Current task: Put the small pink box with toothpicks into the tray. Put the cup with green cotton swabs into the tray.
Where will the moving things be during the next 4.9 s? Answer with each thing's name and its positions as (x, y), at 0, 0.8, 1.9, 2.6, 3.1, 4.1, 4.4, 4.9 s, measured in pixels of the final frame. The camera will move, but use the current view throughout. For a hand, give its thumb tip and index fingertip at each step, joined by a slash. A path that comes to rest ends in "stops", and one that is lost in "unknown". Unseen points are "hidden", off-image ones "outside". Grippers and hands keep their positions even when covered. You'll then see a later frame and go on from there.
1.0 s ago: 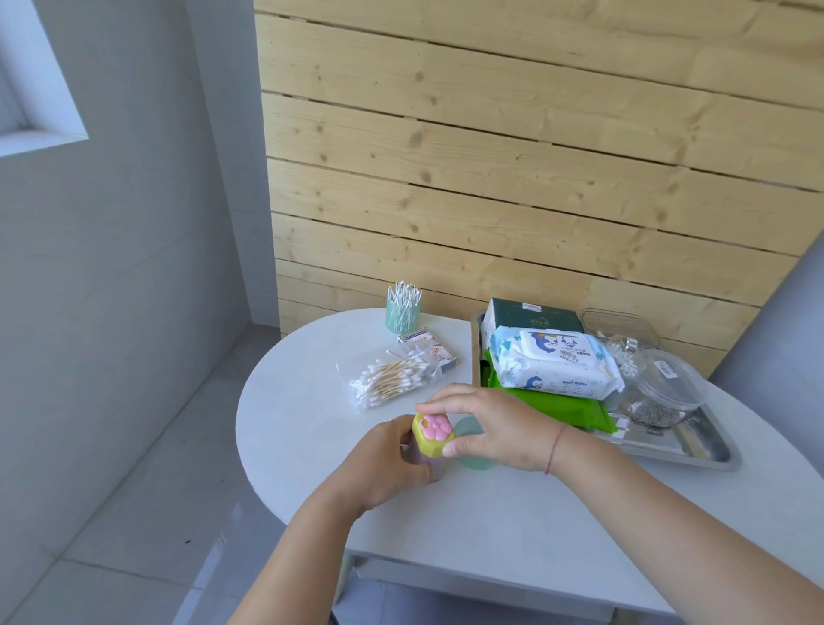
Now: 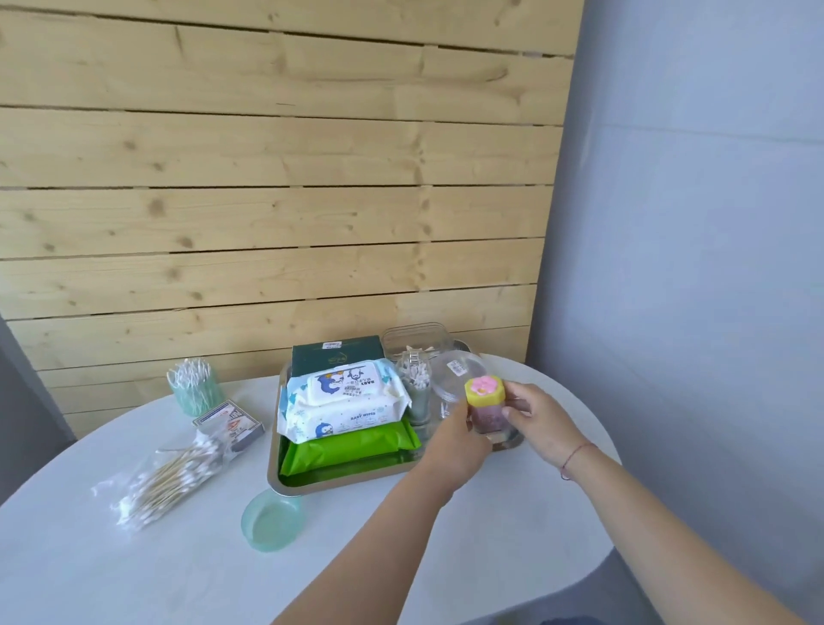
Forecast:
green cup of cotton swabs: (196, 388) (196, 388) (198, 383) (225, 470) (292, 513) (301, 494) (353, 518) (441, 420)
translucent green lid: (273, 519) hidden (197, 320) (227, 426) (288, 459) (300, 478) (355, 499) (443, 401)
left hand: (500, 442)/(496, 405) (300, 468)/(329, 443) (214, 391)/(196, 371) (243, 468)/(226, 427) (311, 517)/(296, 467) (326, 514)/(307, 458) (385, 539)/(349, 473) (456, 456)/(417, 396)
right hand: (507, 413)/(486, 389) (364, 473)/(352, 445) (173, 321)/(206, 322) (190, 444)/(192, 403) (246, 490)/(236, 441) (269, 495)/(254, 457) (336, 492)/(335, 464) (433, 394)/(424, 402)

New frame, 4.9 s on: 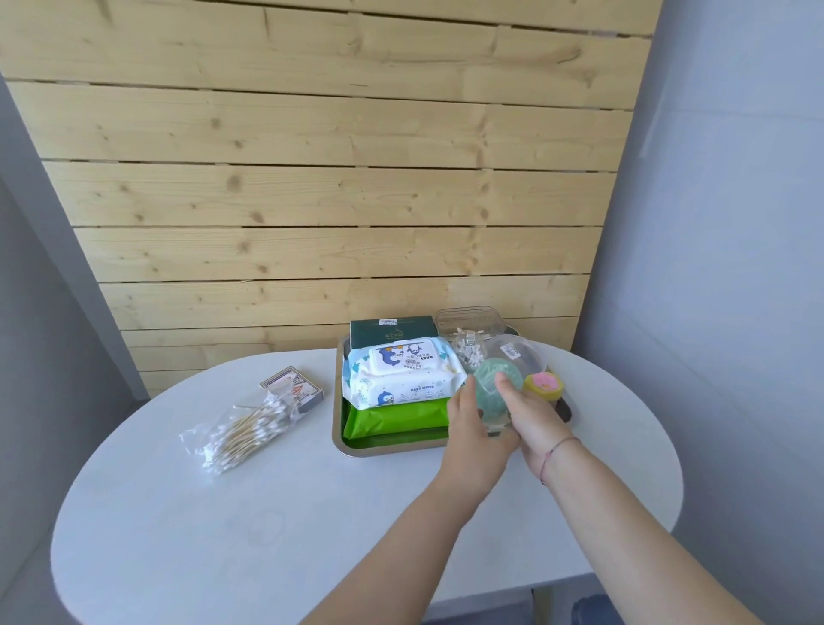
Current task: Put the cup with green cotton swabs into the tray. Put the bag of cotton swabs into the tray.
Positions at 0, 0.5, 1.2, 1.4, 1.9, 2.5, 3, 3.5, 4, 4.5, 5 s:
clear bag of cotton swabs: (245, 434) (245, 434) (251, 435) (221, 424) (307, 456) (372, 506) (377, 525) (437, 418) (452, 425) (438, 425) (461, 423)
left hand: (518, 430)/(477, 372) (482, 434)/(487, 395) (193, 415)/(183, 424) (169, 404)/(162, 389) (299, 456)/(301, 441) (326, 479)/(308, 487) (375, 543)/(370, 507) (400, 452)/(410, 422) (417, 467)/(430, 444) (376, 441)/(395, 420) (261, 371)/(260, 358)
right hand: (493, 371)/(481, 379) (492, 397)/(490, 401) (277, 377)/(288, 370) (255, 401)/(266, 377) (323, 427)/(328, 428) (402, 480)/(418, 439) (388, 518)/(384, 492) (452, 451)/(454, 421) (500, 454)/(482, 419) (467, 439)/(474, 430) (269, 412)/(278, 395)

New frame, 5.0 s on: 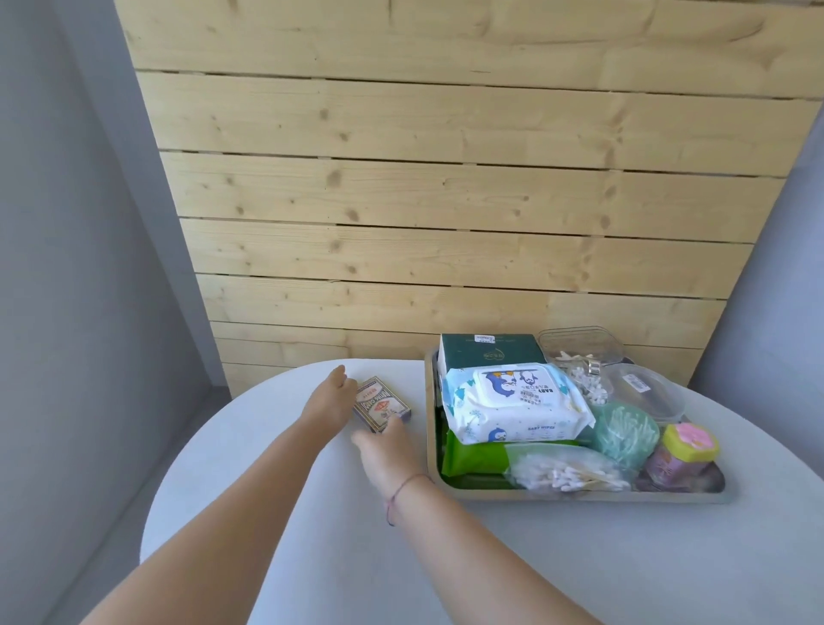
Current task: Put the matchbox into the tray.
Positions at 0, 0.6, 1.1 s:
matchbox: (380, 405) (423, 425) (484, 458)
left hand: (348, 380)/(345, 365) (382, 449)/(382, 405) (451, 498)/(461, 433)
right hand: (360, 431)/(367, 411) (415, 468)/(453, 408) (502, 484)/(525, 429)

